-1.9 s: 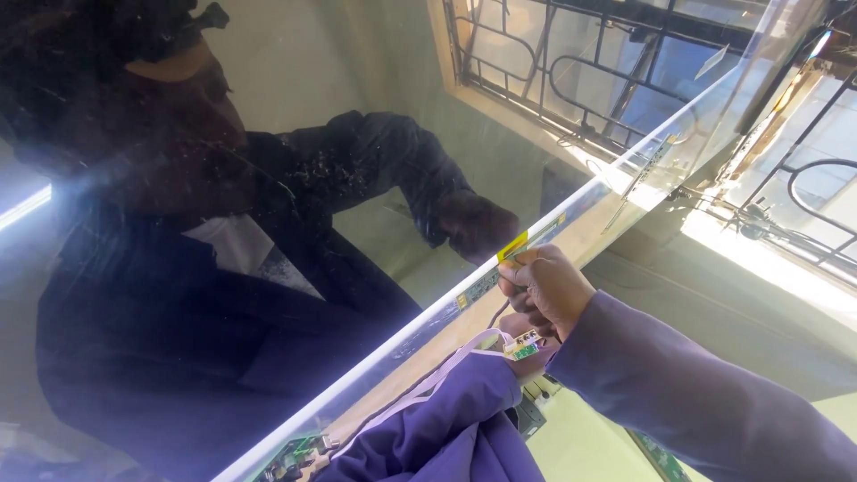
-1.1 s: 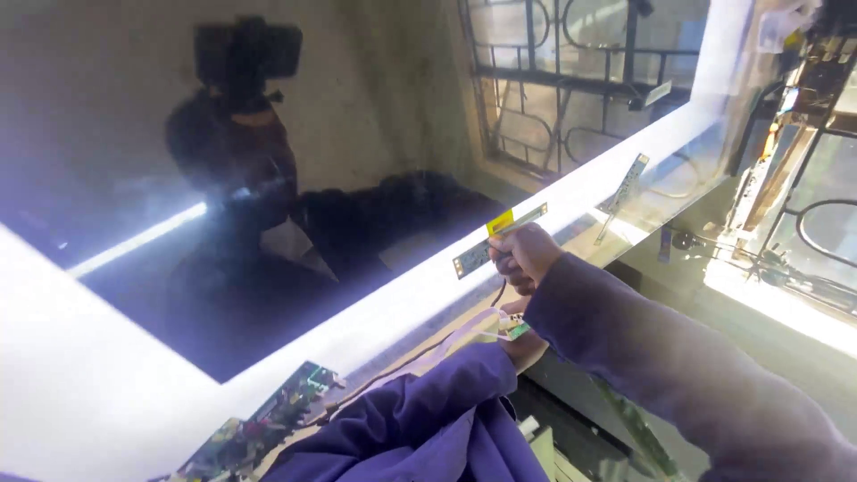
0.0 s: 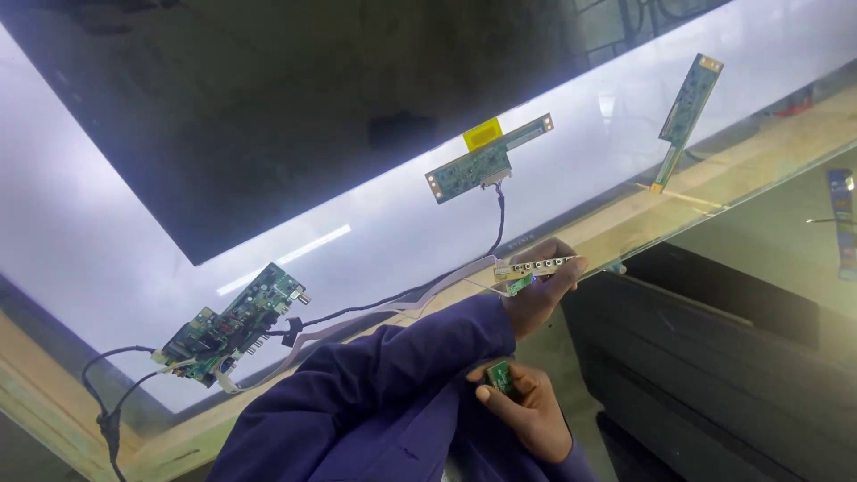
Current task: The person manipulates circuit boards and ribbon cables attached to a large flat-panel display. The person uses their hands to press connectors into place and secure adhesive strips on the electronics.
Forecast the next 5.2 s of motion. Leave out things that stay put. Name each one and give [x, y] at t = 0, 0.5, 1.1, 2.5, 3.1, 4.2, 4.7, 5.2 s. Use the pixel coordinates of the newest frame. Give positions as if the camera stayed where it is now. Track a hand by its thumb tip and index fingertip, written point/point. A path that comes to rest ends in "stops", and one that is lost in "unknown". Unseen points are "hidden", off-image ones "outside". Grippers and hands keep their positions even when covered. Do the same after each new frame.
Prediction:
long green circuit board strip: [501, 379] [493, 374] [491, 364] [489, 362] stops
left hand: [581, 260]/[578, 276] [582, 262]/[576, 271] [576, 256]/[570, 268] [569, 252]/[564, 267] stops
right hand: [475, 385]/[469, 381] [476, 373]/[461, 378] [477, 363]/[460, 370] [475, 361]/[460, 371] stops

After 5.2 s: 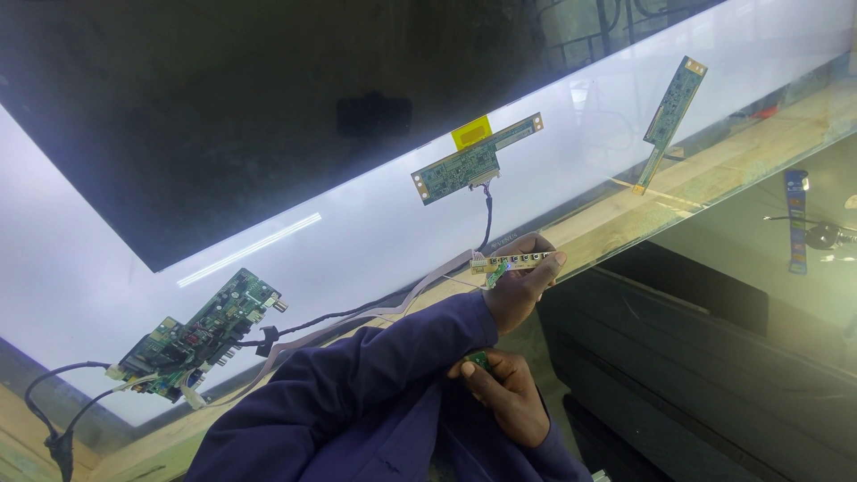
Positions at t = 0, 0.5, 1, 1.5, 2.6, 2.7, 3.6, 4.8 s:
long green circuit board strip: [478, 361] [544, 372] [567, 363] [547, 385] [490, 402] [487, 399] [472, 359] [457, 359]
right hand: [463, 363]/[449, 377] [565, 357]/[502, 327] [525, 385]/[533, 323] [487, 391]/[482, 368] [414, 399]/[428, 400] [416, 397]/[427, 401] [471, 359]/[459, 384] [454, 360]/[444, 386]

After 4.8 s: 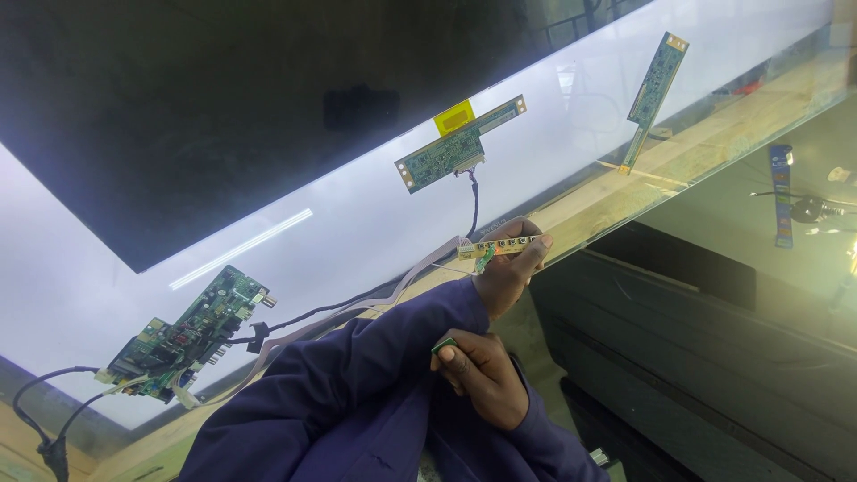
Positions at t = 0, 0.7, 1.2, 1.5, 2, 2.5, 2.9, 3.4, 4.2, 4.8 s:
narrow button board with LED lead: [501, 245] [502, 245] [498, 263] [394, 358] [163, 234] [346, 172] [351, 180] [353, 178] stops
long green circuit board strip: [446, 345] [445, 346] [622, 469] [628, 466] [618, 283] [648, 145] [555, 257] [538, 261] [529, 264] [536, 264]
left hand: [548, 236]/[542, 251] [547, 236]/[543, 253] [549, 260]/[550, 271] [482, 393]/[489, 393] [204, 180]/[235, 173] [381, 144]/[384, 143] [378, 148]/[392, 153] [372, 143]/[386, 150] stops
right hand: [443, 346]/[434, 373] [443, 345]/[434, 372] [646, 353]/[595, 365] [658, 332]/[601, 354] [546, 167]/[534, 203] outside [467, 138]/[462, 167] [448, 133]/[445, 169] [442, 134]/[436, 168] [440, 129]/[436, 163]

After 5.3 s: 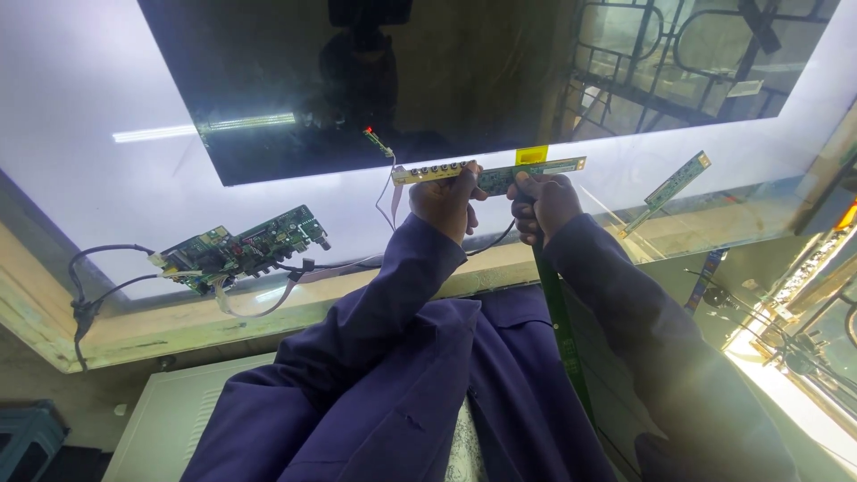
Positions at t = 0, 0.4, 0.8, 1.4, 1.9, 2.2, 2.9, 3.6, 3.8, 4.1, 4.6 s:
narrow button board with LED lead: [434, 171] [427, 177] [436, 174] [447, 162] stops
long green circuit board strip: [556, 301] [557, 300] [561, 303] [563, 302] [563, 303] [557, 289] [560, 268] [558, 268] [562, 269] [555, 261] [556, 261]
left hand: [472, 168]/[474, 174] [471, 180]/[469, 182] [477, 168]/[475, 178] [484, 162]/[488, 184] [515, 185]/[517, 172] [516, 185]/[525, 162] [509, 175]/[516, 148] [513, 169]/[515, 143] [506, 169]/[508, 147] [497, 166]/[503, 155] [502, 161]/[504, 156]
right hand: [519, 169]/[508, 192] [521, 167]/[508, 190] [521, 166]/[511, 188] [522, 163]/[513, 186] [519, 163]/[513, 186] stops

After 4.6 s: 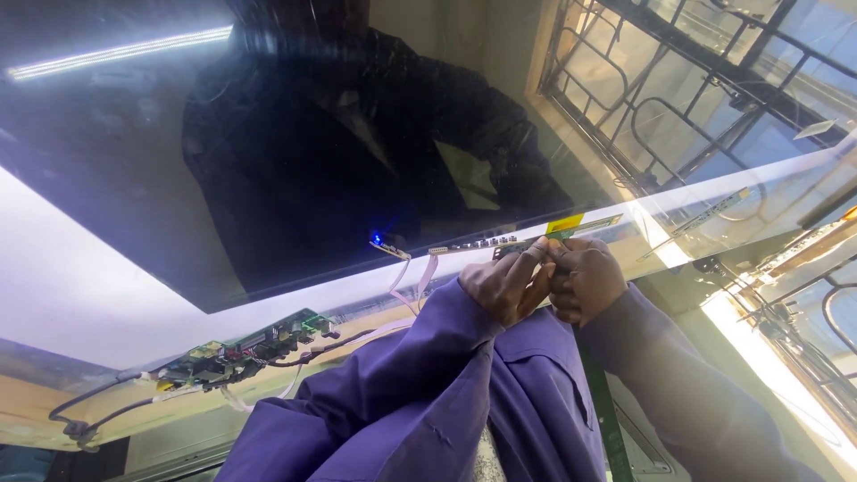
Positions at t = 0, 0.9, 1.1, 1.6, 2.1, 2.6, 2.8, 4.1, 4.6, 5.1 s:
long green circuit board strip: [596, 379] [599, 390] [599, 389] [600, 392] [603, 397] [602, 409] [604, 411] [608, 406] stops
left hand: [541, 271]/[543, 262] [543, 269]/[545, 263] [547, 272]/[552, 245] [547, 270]/[551, 245] [560, 270]/[563, 247] [569, 274]/[575, 252] [562, 272]/[571, 247] [557, 266]/[569, 236] stops

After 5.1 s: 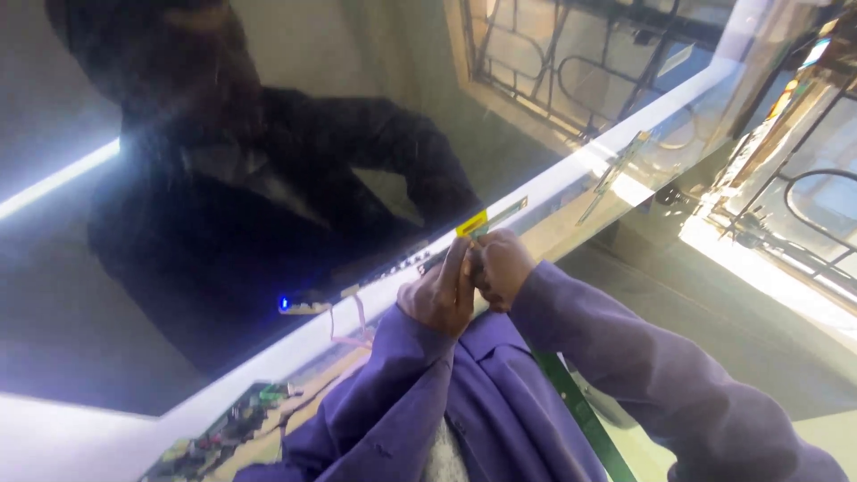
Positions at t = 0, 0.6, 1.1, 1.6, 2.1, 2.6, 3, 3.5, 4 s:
long green circuit board strip: [562, 382] [555, 388] [507, 331] outside outside [488, 292] [498, 384] [570, 399] [566, 394]
left hand: [468, 267]/[470, 236] [472, 277]/[477, 260] [536, 346]/[508, 352] outside outside [499, 207]/[501, 201] [414, 271]/[414, 265] [502, 304]/[521, 300] [491, 300]/[516, 299]
right hand: [460, 238]/[466, 252] [459, 254]/[467, 267] [511, 346]/[497, 325] outside [653, 464]/[616, 451] [399, 480]/[391, 467] [495, 352]/[498, 360] [534, 344]/[545, 356] [525, 338]/[537, 356]

